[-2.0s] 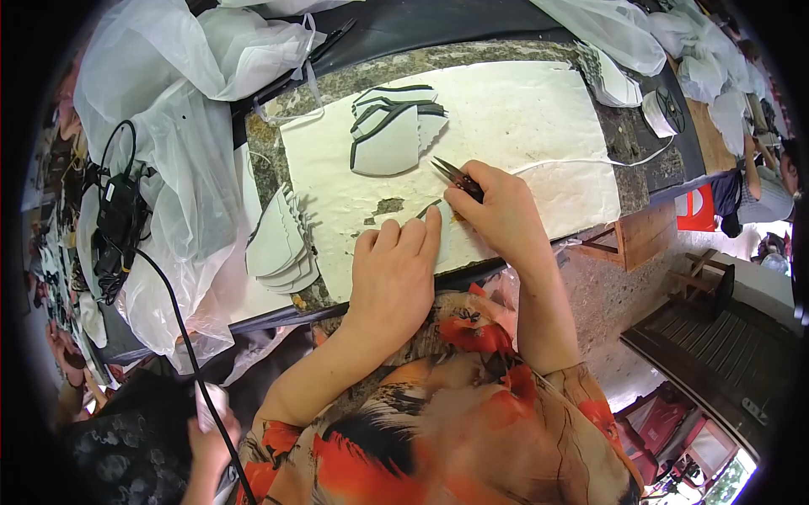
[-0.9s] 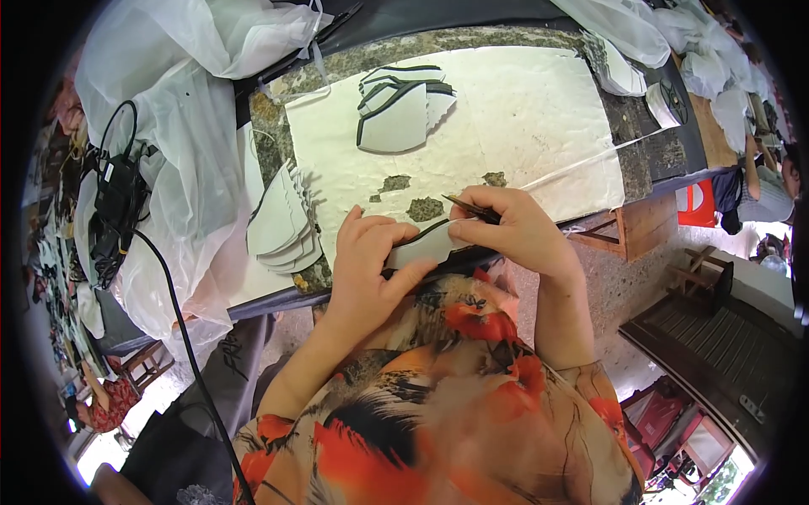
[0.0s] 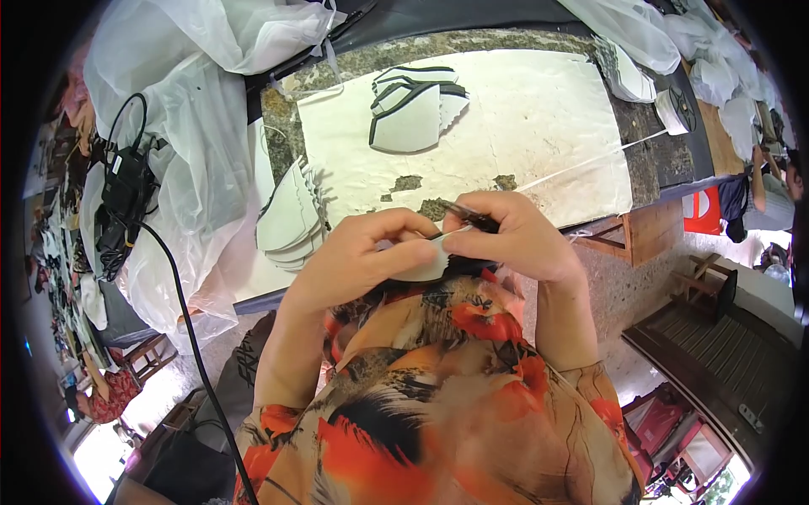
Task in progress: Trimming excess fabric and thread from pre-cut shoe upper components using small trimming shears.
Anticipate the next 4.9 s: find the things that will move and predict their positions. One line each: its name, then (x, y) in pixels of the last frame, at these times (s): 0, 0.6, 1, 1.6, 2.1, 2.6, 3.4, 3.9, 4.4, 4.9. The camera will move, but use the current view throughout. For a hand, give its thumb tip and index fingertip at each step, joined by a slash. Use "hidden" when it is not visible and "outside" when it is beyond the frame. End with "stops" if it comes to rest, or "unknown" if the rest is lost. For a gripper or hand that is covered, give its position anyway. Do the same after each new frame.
small black trimming shears: (470, 216) (450, 218) (444, 218) (449, 211) (481, 120) (478, 133) (480, 209) (482, 228) (499, 202) (497, 266)
thin white tape strip: (571, 168) (561, 169) (566, 162) (558, 160) (581, 106) (581, 106) (591, 138) (584, 157) (584, 157) (591, 173)
grey black-edged shoe piece: (422, 260) (397, 277) (420, 274) (425, 276) (279, 216) stops
grey black-edged shoe piece: (407, 121) (407, 121) (407, 121) (407, 121) (411, 123) (415, 151) (447, 233) (432, 225) (459, 235) (460, 221)
grey black-edged shoe piece: hidden hidden hidden hidden hidden hidden hidden (413, 216) (384, 196) (384, 196)
left hand: (429, 245)/(428, 239) (414, 240)/(421, 231) (426, 235)/(435, 229) (429, 246)/(430, 243) (354, 173)/(336, 131) (407, 168)/(399, 146) (429, 185)/(443, 202) (411, 189)/(406, 200) (434, 234)/(436, 222) (457, 218)/(471, 211)
right hand: (449, 246)/(453, 240) (455, 232)/(445, 219) (455, 207)/(447, 228) (457, 199)/(443, 224) (447, 133)/(461, 94) (441, 141)/(449, 133) (453, 212)/(461, 199) (450, 236)/(455, 220) (469, 210)/(465, 206) (474, 273)/(466, 270)

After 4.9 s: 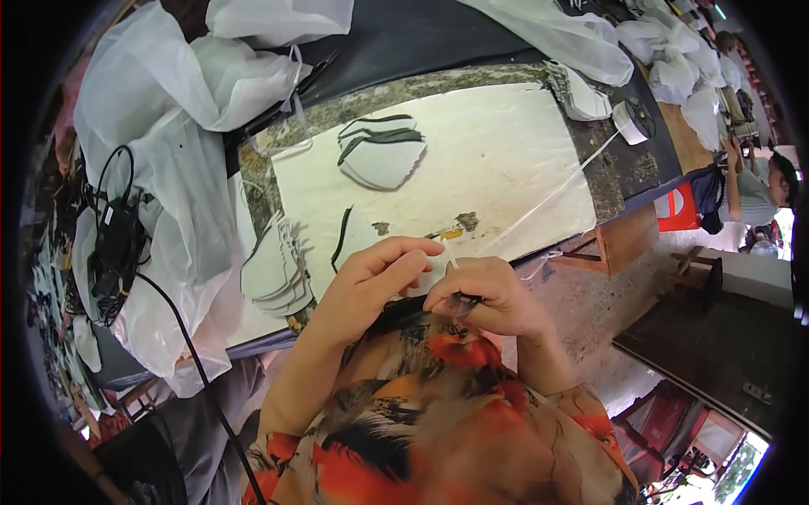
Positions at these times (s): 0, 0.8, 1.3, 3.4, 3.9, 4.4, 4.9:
small black trimming shears: (463, 300) (465, 286) (430, 267) hidden (452, 240) (458, 231) (460, 230)
thin white tape strip: (544, 202) (541, 205) (534, 202) (545, 198) (554, 194) (558, 190) (561, 191)
grey black-edged shoe piece: (432, 261) (432, 261) (396, 275) (414, 278) (422, 273) (429, 268) (431, 267)
left hand: (421, 261)/(435, 252) (409, 310)/(407, 294) (404, 310)/(408, 289) (413, 303)/(405, 268) (420, 301)/(412, 265) (423, 296)/(422, 260) (423, 295)/(427, 256)
right hand: (442, 308)/(434, 307) (435, 300)/(436, 287) (410, 275)/(417, 274) unknown

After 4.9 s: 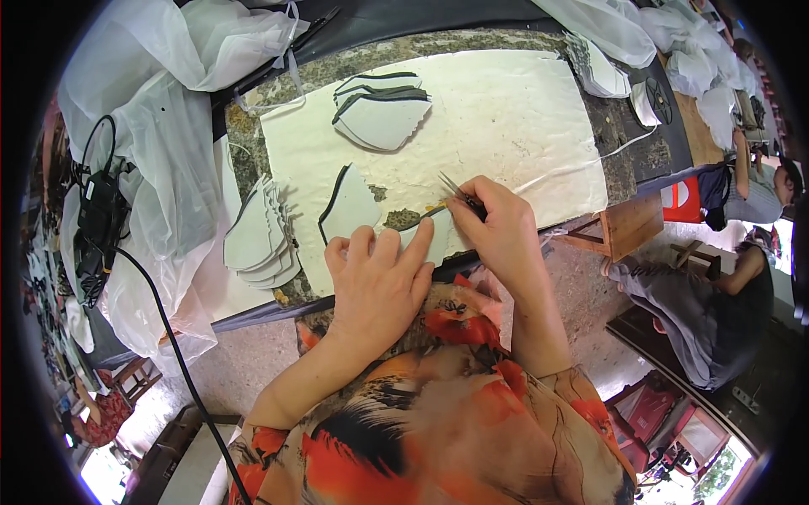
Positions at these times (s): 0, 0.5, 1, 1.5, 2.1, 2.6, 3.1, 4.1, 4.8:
small black trimming shears: (465, 198) (475, 196) (463, 213) (450, 238) (435, 227) (438, 220) (477, 189) (409, 288) (434, 276)
thin white tape strip: (576, 165) (581, 170) (569, 165) (551, 173) (556, 165) (563, 158) (558, 145) (536, 179) (551, 180)
grey black-edged shoe piece: (434, 237) (432, 239) (422, 269) (391, 287) (403, 288) (405, 281) (347, 292) (248, 243) (248, 243)
grey black-edged shoe piece: (349, 206) (349, 206) (349, 206) (349, 206) (349, 206) (349, 206) (349, 206) (395, 218) (414, 226)
left hand: (422, 267)/(429, 225) (422, 267)/(411, 221) (440, 257)/(424, 228) (413, 249)/(419, 234) (420, 251)/(424, 239) (420, 247)/(416, 243) (350, 255)/(346, 246) (406, 250)/(413, 247) (402, 283)/(403, 256)
right hand: (454, 203)/(467, 198) (461, 207)/(472, 198) (447, 228)/(447, 229) (457, 247)/(445, 231) (449, 220)/(439, 234) (448, 215)/(439, 236) (437, 201)/(447, 214) (417, 288)/(402, 274) (405, 286)/(405, 276)

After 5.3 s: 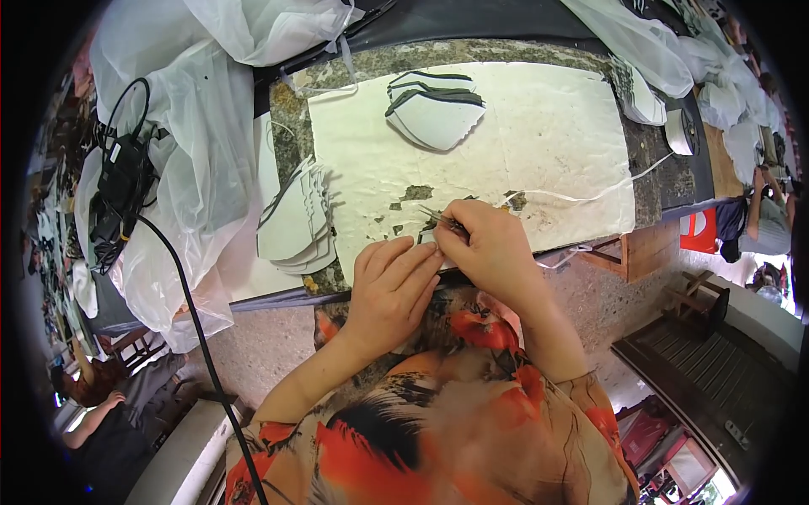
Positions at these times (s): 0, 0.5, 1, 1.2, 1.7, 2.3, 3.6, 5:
small black trimming shears: (445, 223) (446, 224) (465, 209) (465, 206) (469, 206) (483, 191) (495, 211) (457, 216)
thin white tape strip: (582, 198) (583, 197) (588, 177) (587, 167) (588, 168) stops
grey black-edged shoe piece: (431, 244) (431, 249) (450, 246) (452, 246) (454, 245) (463, 240) (461, 245) (428, 273)
left hand: (432, 280)/(437, 255) (428, 278)/(437, 255) (431, 276)/(438, 254) (432, 275)/(437, 235) (439, 265)/(441, 232) (441, 260)/(449, 226) (456, 270)/(443, 218) (426, 241)/(436, 232)
right hand: (442, 230)/(451, 226) (442, 229)/(451, 227) (460, 218)/(468, 211) (461, 217)/(469, 210) (462, 216)/(472, 210) (475, 200)/(482, 197) (481, 227)/(485, 219) (473, 211)/(456, 222)

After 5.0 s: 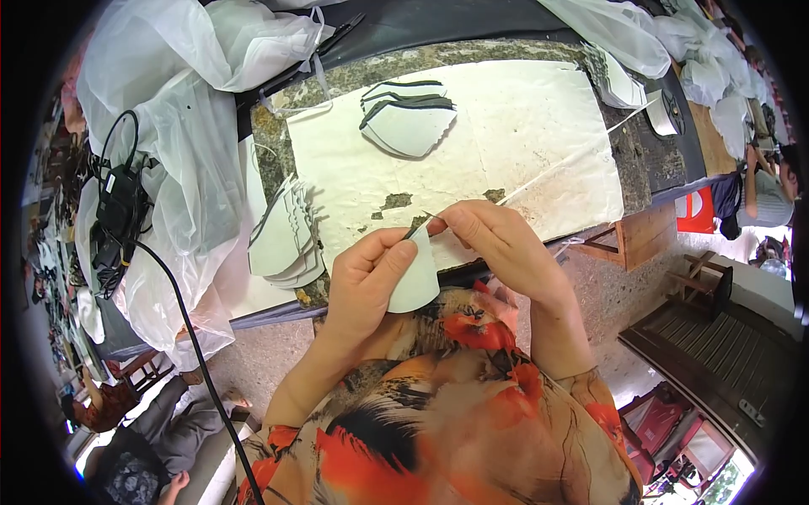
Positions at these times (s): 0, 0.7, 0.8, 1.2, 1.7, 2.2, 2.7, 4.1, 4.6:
small black trimming shears: (437, 220) (464, 191) (464, 210) (468, 210) (466, 216) (486, 203) (481, 210) (468, 131) (486, 157)
grey black-edged shoe piece: (415, 278) (414, 279) (418, 279) (419, 279) (422, 282) (424, 269) (417, 281) (268, 231) (268, 231)
grey black-edged shoe piece: hidden hidden hidden hidden hidden hidden hidden (422, 133) (429, 169)
stack of grey shoe pieces: (408, 120) (408, 120) (408, 120) (408, 120) (408, 120) (408, 120) (408, 120) (419, 123) (423, 153)
left hand: (409, 246)/(419, 237) (410, 248)/(415, 240) (413, 249)/(420, 241) (415, 248)/(422, 243) (417, 252)/(423, 243) (366, 224)/(412, 248) (390, 288)/(385, 286) (414, 147)/(407, 96) (431, 201)/(408, 143)
right hand: (451, 213)/(438, 226) (459, 199)/(447, 219) (443, 211)/(438, 225) (436, 220)/(442, 226) (438, 227)/(442, 233) (452, 220)/(457, 224) (448, 225)/(449, 225) (443, 149)/(451, 112) (461, 167)/(469, 139)

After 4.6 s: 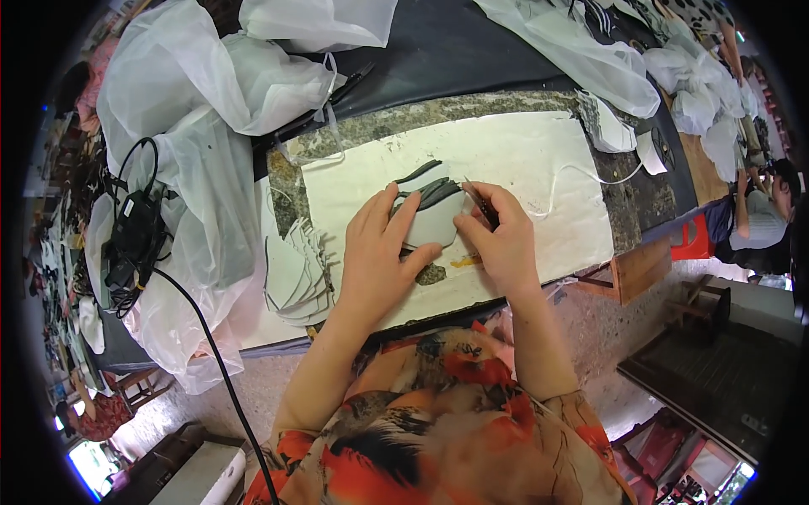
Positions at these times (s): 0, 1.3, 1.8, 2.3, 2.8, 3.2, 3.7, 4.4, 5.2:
small black trimming shears: (485, 208) (492, 243) (507, 261) (495, 290) (472, 299) (467, 275) (464, 277) (461, 278) (473, 272)
thin white tape strip: (575, 167) (575, 167) (575, 167) (562, 228) (561, 241) (560, 237) (558, 240) (556, 236) (563, 234)
grey black-edged shoe piece: (432, 220) (453, 270) (466, 294) (448, 295) (437, 285) (437, 294) (436, 295) (437, 294) (445, 294)
left hand: (434, 249)/(414, 195) (436, 298)/(442, 284) (447, 284)/(448, 264) (428, 297)/(425, 290) (429, 327)/(432, 299) (429, 325)/(434, 296) (428, 323)/(432, 296) (432, 318)/(430, 297) (433, 318)/(434, 282)
right hand: (462, 219)/(470, 191) (473, 253)/(477, 243) (486, 271)/(488, 258) (467, 294)/(469, 285) (441, 302)/(446, 302) (448, 279)/(453, 280) (448, 279)/(455, 278) (448, 281)/(457, 278) (460, 276)/(464, 272)

